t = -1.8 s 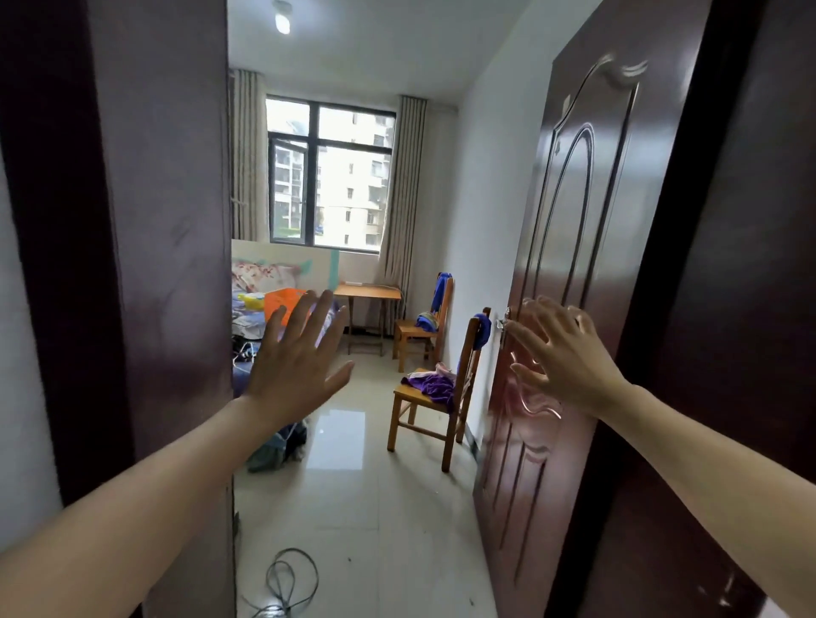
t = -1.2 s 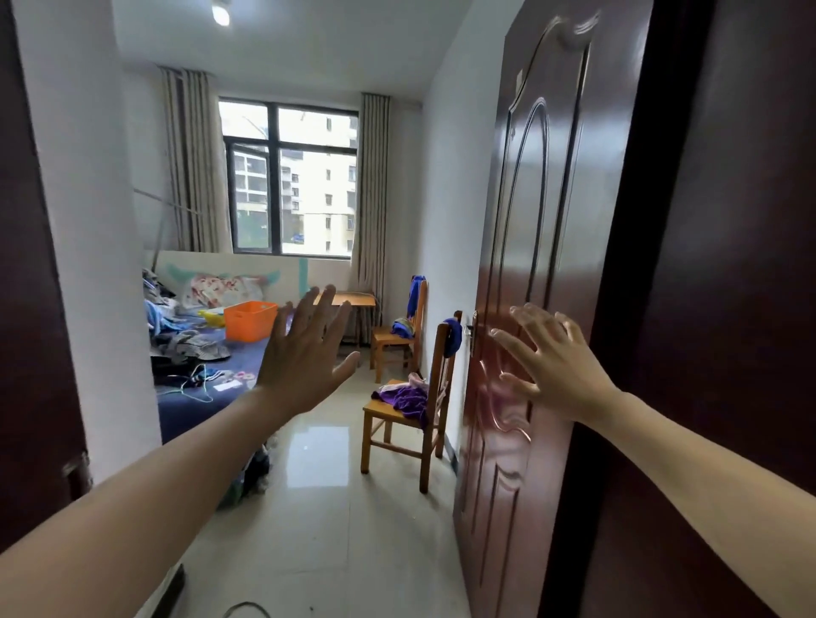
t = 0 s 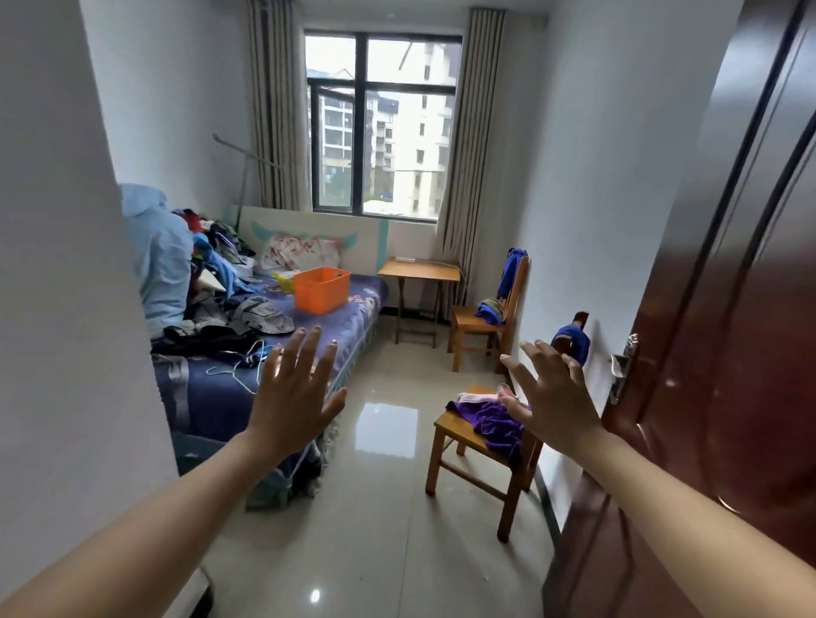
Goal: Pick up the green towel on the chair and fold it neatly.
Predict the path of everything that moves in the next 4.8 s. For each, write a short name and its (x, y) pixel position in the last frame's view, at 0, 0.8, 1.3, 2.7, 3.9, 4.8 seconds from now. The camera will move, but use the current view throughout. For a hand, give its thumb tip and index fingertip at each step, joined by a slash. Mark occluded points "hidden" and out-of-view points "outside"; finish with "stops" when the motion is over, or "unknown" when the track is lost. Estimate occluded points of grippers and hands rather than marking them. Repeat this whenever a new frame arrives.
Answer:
left hand: (343, 388)/(327, 346) (397, 290)/(379, 285) (383, 270)/(372, 264) (381, 257)/(376, 257) (433, 259)/(429, 263) (453, 267)/(451, 266)
right hand: (505, 404)/(508, 357) (468, 322)/(470, 294) (445, 294)/(444, 271) (428, 275)/(427, 264) (469, 279)/(470, 272) (480, 276)/(484, 275)

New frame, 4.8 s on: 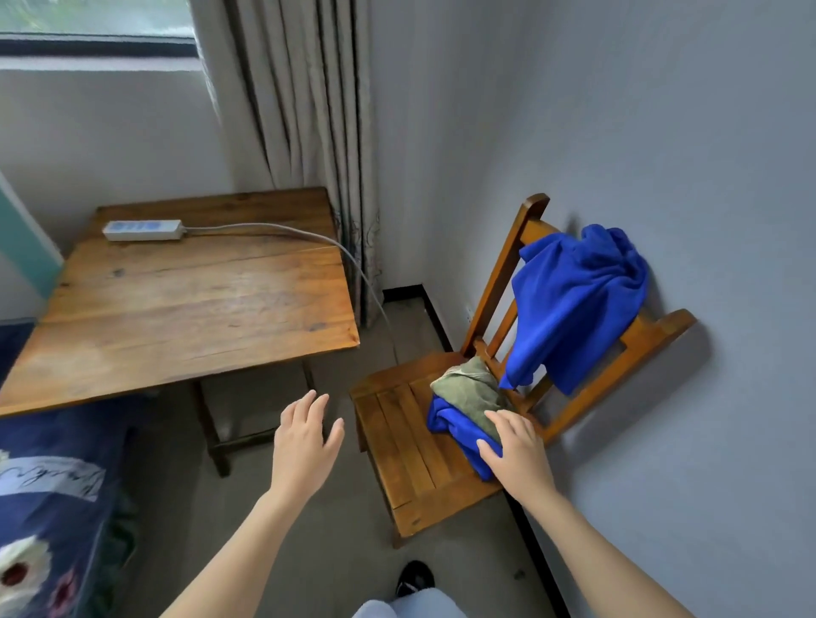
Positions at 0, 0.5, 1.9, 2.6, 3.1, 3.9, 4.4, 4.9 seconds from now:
green towel: (471, 391) (471, 391) (470, 387) (460, 374) (441, 358) (417, 304) (376, 365) (392, 373)
left hand: (335, 416)/(321, 390) (373, 390)/(366, 379) (439, 406)/(448, 392) (432, 384)/(435, 382) (426, 314)/(433, 301) (364, 322)/(365, 329) (366, 288)/(374, 297) (368, 328)/(374, 328)
right hand: (480, 437)/(487, 409) (478, 422)/(483, 402) (472, 389)/(469, 367) (470, 441)/(475, 418) (503, 298)/(501, 290) (487, 197)/(486, 194) (459, 326)/(472, 315) (359, 394)/(406, 364)

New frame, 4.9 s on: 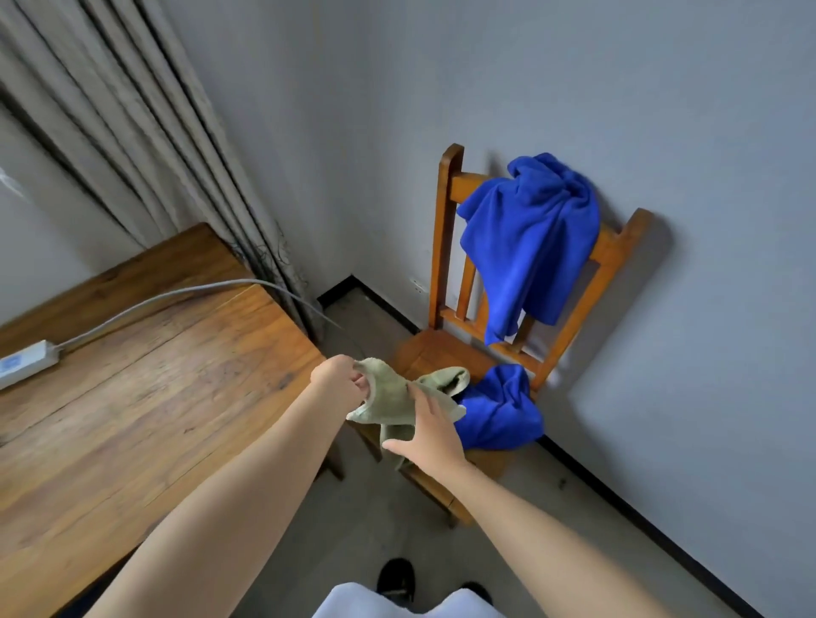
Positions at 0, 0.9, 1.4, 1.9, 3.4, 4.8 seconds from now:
green towel: (402, 400) (393, 407) (414, 413) (402, 411) (441, 424) (486, 335)
left hand: (355, 367)/(359, 363) (328, 346)/(306, 344) (379, 366)/(375, 344) (347, 342)/(361, 337) (363, 385)/(368, 367) (351, 314)/(373, 317)
right hand: (381, 439)/(409, 381) (407, 356)/(409, 363) (415, 341)/(410, 335) (457, 387)/(441, 325) (501, 368)/(465, 359) (609, 204)/(587, 185)

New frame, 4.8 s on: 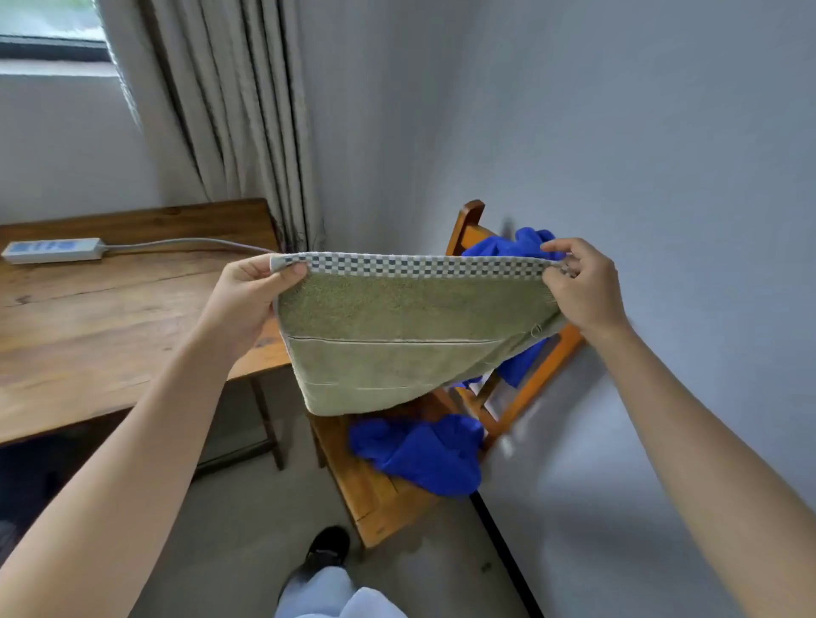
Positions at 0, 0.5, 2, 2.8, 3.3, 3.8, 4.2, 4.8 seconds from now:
green towel: (408, 329) (412, 468) (382, 447) (392, 448) (386, 447) (387, 452) (389, 456) (379, 446)
left hand: (307, 265)/(318, 270) (327, 432)/(337, 435) (316, 432)/(317, 434) (356, 434)/(356, 435) (344, 422)/(349, 415) (340, 413)/(346, 413) (347, 425)/(351, 423) (314, 415)/(314, 416)
right hand: (549, 268)/(537, 247) (503, 419)/(494, 414) (414, 403)/(426, 400) (413, 408)/(420, 406) (418, 410)/(425, 410) (419, 411)/(426, 411) (420, 411)/(426, 411) (419, 403)/(423, 399)

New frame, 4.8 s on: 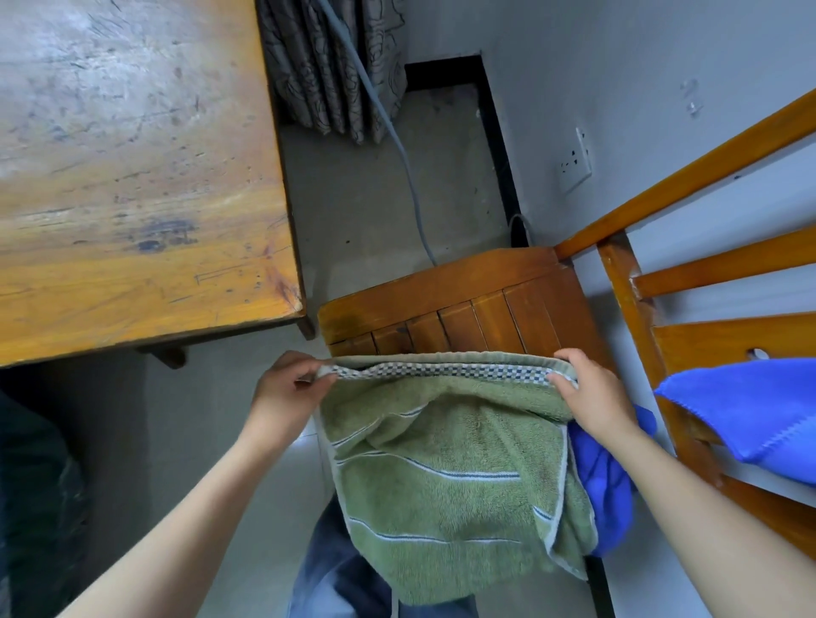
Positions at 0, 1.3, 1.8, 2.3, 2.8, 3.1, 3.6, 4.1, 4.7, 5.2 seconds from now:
green towel: (453, 469) (485, 533) (446, 524) (442, 468) (443, 435) (441, 436) (441, 433) (490, 446) (516, 463) (467, 445)
left hand: (331, 372)/(327, 382) (148, 613)/outside (251, 594)/(258, 570) (282, 438)/(278, 421) (307, 376)/(300, 364) (330, 380)/(314, 355) (411, 447)/(401, 403) (432, 502)/(414, 461) (490, 537)/(505, 480) (399, 480)/(400, 441)
right hand: (549, 370)/(555, 357) outside (662, 599)/(672, 605) (599, 425)/(605, 427) (559, 355)/(565, 361) (538, 379)/(553, 360) (544, 431)/(547, 449) (623, 451)/(626, 452) (644, 497)/(651, 507) (492, 443)/(507, 454)

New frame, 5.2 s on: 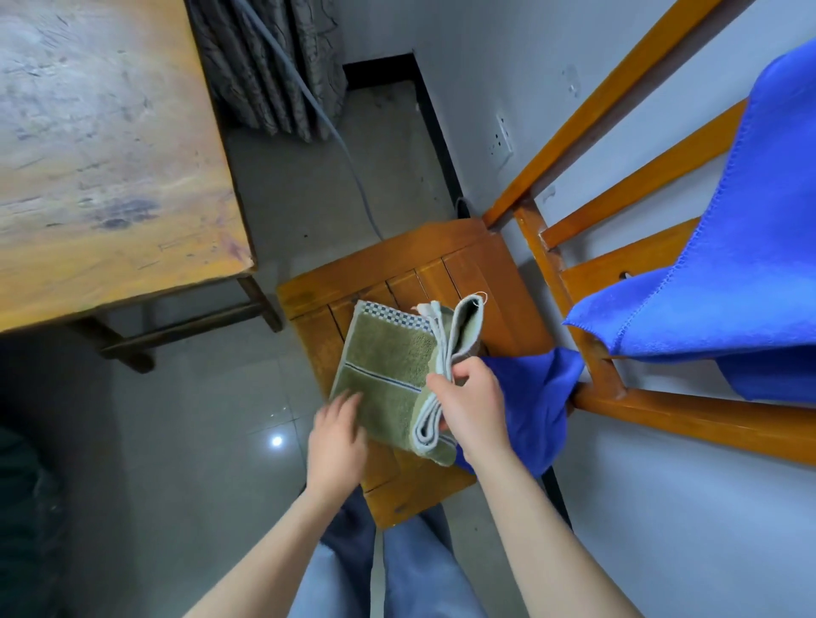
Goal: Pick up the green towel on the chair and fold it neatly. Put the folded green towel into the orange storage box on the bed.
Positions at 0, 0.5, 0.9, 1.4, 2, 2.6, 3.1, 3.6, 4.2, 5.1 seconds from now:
green towel: (408, 376) (389, 357) (387, 363) (389, 367) (396, 370) (330, 452) outside hidden hidden hidden
left hand: (358, 421)/(360, 394) (317, 396)/(334, 395) (317, 388)/(332, 396) (354, 483)/(373, 412) (356, 436)/(357, 391) (245, 501)/(232, 438) unknown
right hand: (428, 372)/(440, 378) (362, 349)/(376, 357) (371, 391)/(377, 389) (420, 446)/(397, 416) (433, 438)/(411, 405) (481, 395)/(425, 392) unknown

